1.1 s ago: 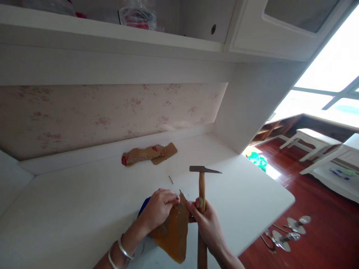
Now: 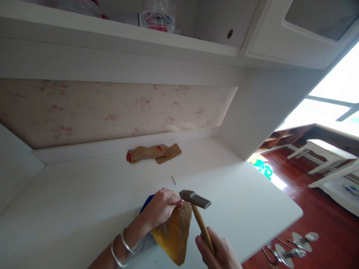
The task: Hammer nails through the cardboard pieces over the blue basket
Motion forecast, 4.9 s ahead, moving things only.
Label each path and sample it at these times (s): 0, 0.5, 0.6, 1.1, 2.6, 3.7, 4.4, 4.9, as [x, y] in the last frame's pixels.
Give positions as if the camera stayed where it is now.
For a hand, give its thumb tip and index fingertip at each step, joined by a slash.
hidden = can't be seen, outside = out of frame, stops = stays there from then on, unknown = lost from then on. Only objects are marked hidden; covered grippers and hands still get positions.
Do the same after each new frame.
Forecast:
hammer with wooden handle: [200, 219] [207, 210] [206, 210] [202, 214] hidden [210, 205] [204, 212] [205, 212]
yellow and brown perforated cardboard piece: [175, 230] [174, 229] [174, 229] [174, 230] [173, 230] [171, 224] [172, 225] [174, 225]
small metal nail: [173, 180] [173, 180] [173, 180] [173, 180] [173, 180] [175, 179] [163, 195] hidden
left hand: [181, 201]/[182, 211] [185, 211]/[189, 200] [184, 215]/[188, 200] [183, 215]/[184, 201] [183, 216]/[186, 192] [174, 175]/[175, 178] [161, 187]/[161, 187] [168, 197]/[168, 196]
right hand: [196, 234]/[207, 251] [203, 226]/[214, 245] [203, 227]/[217, 245] [201, 232]/[218, 248] unknown

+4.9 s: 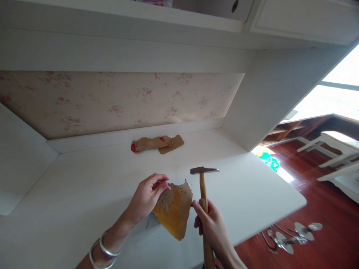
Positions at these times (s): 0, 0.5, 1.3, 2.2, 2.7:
hammer with wooden handle: [204, 197] [202, 195] [199, 193] [198, 192] [196, 204]
left hand: [168, 182]/[168, 182] [172, 180]/[172, 183] [175, 184]/[178, 186] [177, 188]/[181, 190] [177, 188]/[179, 193]
right hand: [194, 199]/[196, 209] [192, 196]/[195, 206] [190, 194]/[193, 204] [188, 195]/[191, 205] [192, 215]/[203, 229]

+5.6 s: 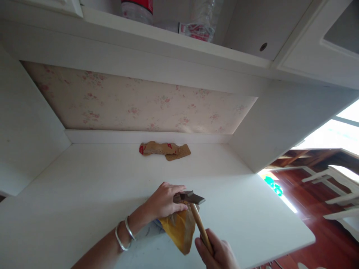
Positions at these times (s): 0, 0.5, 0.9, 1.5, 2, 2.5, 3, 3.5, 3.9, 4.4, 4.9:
hammer with wooden handle: [199, 221] [208, 214] [213, 210] [220, 205] [214, 199] [209, 195] [209, 192] [209, 192] [208, 191] [209, 195] [209, 195]
yellow and brown perforated cardboard piece: [181, 226] [181, 225] [180, 221] [177, 215] stops
left hand: [187, 209]/[189, 189] [185, 211]/[186, 185] [186, 205]/[187, 186] [142, 191]/[144, 189] [145, 196]/[147, 195] [146, 196]/[149, 197] [147, 195]/[151, 197] [148, 197]/[152, 199] [148, 197]/[151, 200] [148, 198]/[152, 201] [146, 196]/[150, 199]

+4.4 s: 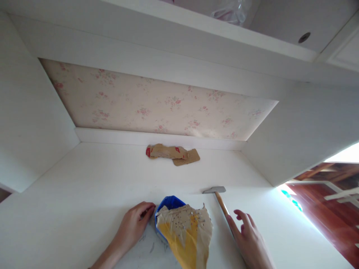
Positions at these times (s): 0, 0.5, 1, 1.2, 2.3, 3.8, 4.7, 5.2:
yellow and brown perforated cardboard piece: [187, 232] [187, 234] [190, 236] [195, 236] [171, 173] [166, 175] stops
left hand: [154, 207]/[157, 211] [152, 205]/[156, 208] [149, 204]/[155, 201] [148, 203]/[153, 203] [165, 191]/[163, 180] [171, 180]/[171, 176] [174, 182]/[172, 177] [171, 179]/[171, 176]
right hand: [230, 216]/[232, 215] [205, 222]/[201, 222] [211, 219]/[207, 214] [218, 216]/[213, 210] [187, 176]/[184, 171] [180, 184]/[177, 184] stops

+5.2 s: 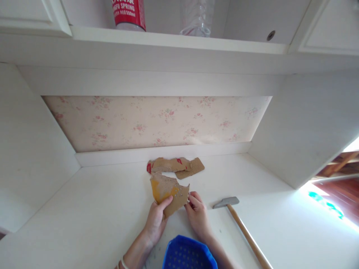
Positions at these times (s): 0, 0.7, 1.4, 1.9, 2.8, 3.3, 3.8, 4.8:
yellow and brown perforated cardboard piece: [169, 192] [170, 193] [166, 193] [171, 197] [172, 198] [169, 195] [170, 196] [175, 203]
left hand: [173, 196]/[173, 192] [171, 197]/[171, 194] [168, 195]/[168, 192] [170, 200]/[174, 196] [174, 201]/[176, 195] [170, 198]/[171, 194] [171, 199]/[173, 194] [177, 206]/[179, 200]
right hand: [184, 200]/[180, 202] [181, 200]/[176, 203] [182, 199]/[178, 198] [191, 194]/[184, 204] [185, 200]/[182, 207] [184, 199]/[184, 208] [187, 196]/[183, 200] [183, 204]/[177, 206]

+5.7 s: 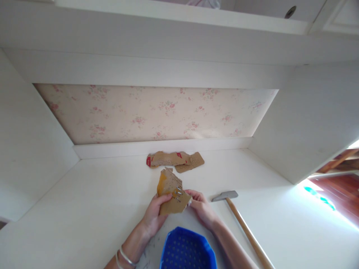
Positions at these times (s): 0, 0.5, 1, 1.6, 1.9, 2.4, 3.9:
yellow and brown perforated cardboard piece: [172, 192] [173, 192] [169, 185] [172, 186] [174, 187] [176, 192] [160, 181]
small bunch of metal nails: hidden hidden hidden hidden hidden [181, 196] [188, 187]
left hand: [173, 195]/[176, 190] [174, 194]/[176, 189] [173, 190]/[174, 187] [179, 193]/[180, 190] [180, 195]/[180, 194] [179, 198]/[178, 194] [164, 183]/[162, 182]
right hand: [183, 200]/[180, 201] [181, 198]/[181, 207] [195, 191]/[192, 186] [182, 194]/[181, 189] [185, 193]/[181, 190] [184, 195]/[181, 194] [190, 191]/[187, 193]

